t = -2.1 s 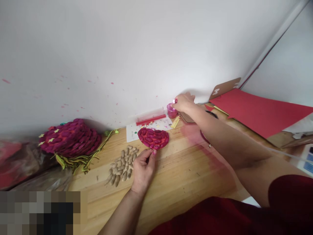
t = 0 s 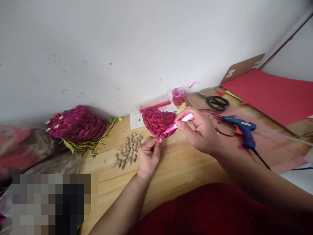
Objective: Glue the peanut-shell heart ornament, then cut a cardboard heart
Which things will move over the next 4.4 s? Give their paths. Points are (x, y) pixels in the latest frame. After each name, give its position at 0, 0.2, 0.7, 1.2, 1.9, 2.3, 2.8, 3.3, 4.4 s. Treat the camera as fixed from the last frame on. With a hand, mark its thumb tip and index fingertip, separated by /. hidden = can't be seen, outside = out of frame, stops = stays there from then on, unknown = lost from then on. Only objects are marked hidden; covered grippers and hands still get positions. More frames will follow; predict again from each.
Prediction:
right hand: (176, 122)/(177, 123) (177, 122)/(179, 123) (179, 123)/(181, 123) (179, 123)/(181, 124) (178, 126)/(179, 127) (178, 126)/(178, 127) (179, 126)/(181, 128) (178, 127)/(180, 128) (177, 129)/(177, 131)

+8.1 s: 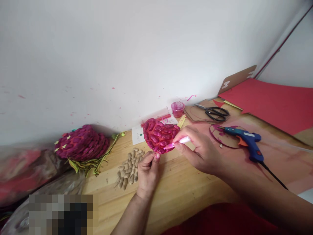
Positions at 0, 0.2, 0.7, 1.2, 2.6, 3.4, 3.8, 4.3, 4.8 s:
magenta peanut-shell heart ornament: (160, 135) (161, 135) (161, 137) (156, 135) (59, 146) (69, 140) stops
white pink-stained glue brush: (177, 143) (177, 142) (178, 142) (193, 122) (183, 129) (183, 129) (183, 130) (184, 128) (181, 129)
left hand: (160, 155)/(163, 158) (160, 155)/(164, 158) (161, 153)/(164, 158) (155, 150)/(159, 150) (57, 152)/(59, 161) (66, 148)/(68, 154) (62, 150)/(63, 155) unknown
right hand: (177, 142)/(177, 144) (178, 143)/(177, 143) (178, 142)/(178, 143) (193, 116)/(197, 116) (181, 124)/(185, 124) (182, 124)/(186, 125) (182, 125)/(186, 125) (183, 124)/(187, 126) (183, 121)/(187, 125)

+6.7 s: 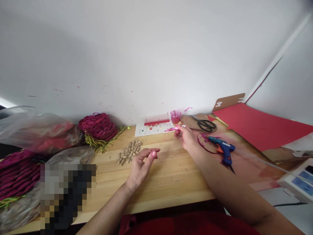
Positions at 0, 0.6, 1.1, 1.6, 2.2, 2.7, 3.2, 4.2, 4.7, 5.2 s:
white pink-stained glue brush: (175, 128) (177, 118) (179, 111) (174, 116) stops
black-handled scissors: (203, 124) (203, 124) (203, 124) (203, 124) (203, 124) (200, 121) hidden (213, 120) (211, 119) (209, 119)
left hand: (156, 152)/(160, 153) (163, 149)/(167, 151) (165, 151)/(169, 149) (169, 151)/(167, 159) (167, 153)/(169, 157) (165, 151)/(168, 148) (164, 150)/(168, 149) (164, 149)/(166, 146) (164, 150)/(165, 141) (165, 151)/(166, 155)

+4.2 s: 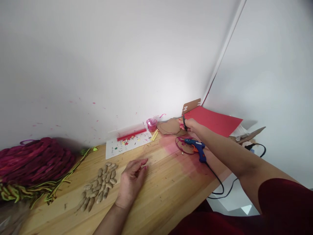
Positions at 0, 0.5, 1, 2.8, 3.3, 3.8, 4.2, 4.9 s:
black-handled scissors: (184, 123) (183, 123) (181, 122) (150, 141) (142, 152) (142, 154) (156, 157) (154, 181)
cardboard piece with pink heart outline: (169, 127) (169, 127) (167, 128) (126, 150) (124, 151) (128, 149) (131, 145) (130, 171)
left hand: (145, 166)/(147, 161) (145, 166)/(145, 155) (147, 167)/(149, 172) (120, 154)/(116, 151) (114, 155)/(113, 152) (115, 156)/(118, 156) (110, 155)/(109, 149) (127, 172)/(117, 177)

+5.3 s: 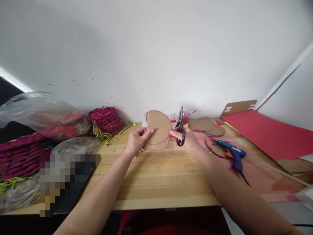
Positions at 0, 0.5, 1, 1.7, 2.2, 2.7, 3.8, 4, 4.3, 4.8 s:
black-handled scissors: (180, 127) (178, 129) (175, 132) (172, 137) (170, 139) stops
cardboard piece with pink heart outline: (157, 130) (157, 136) (155, 138) (147, 131) (147, 130) (149, 132) stops
left hand: (154, 130)/(149, 137) (154, 137)/(149, 142) (156, 138)/(154, 140) (147, 131)/(147, 130) (148, 130)/(147, 131) (149, 132)/(148, 132) (150, 132)/(149, 134) stops
right hand: (170, 131)/(173, 132) (169, 132)/(172, 134) (166, 136)/(170, 137) (165, 143)/(167, 144) (162, 140)/(170, 148) (161, 141)/(169, 146) (164, 137)/(170, 148) (164, 137)/(171, 148) (164, 137)/(171, 147) (162, 139)/(173, 148)

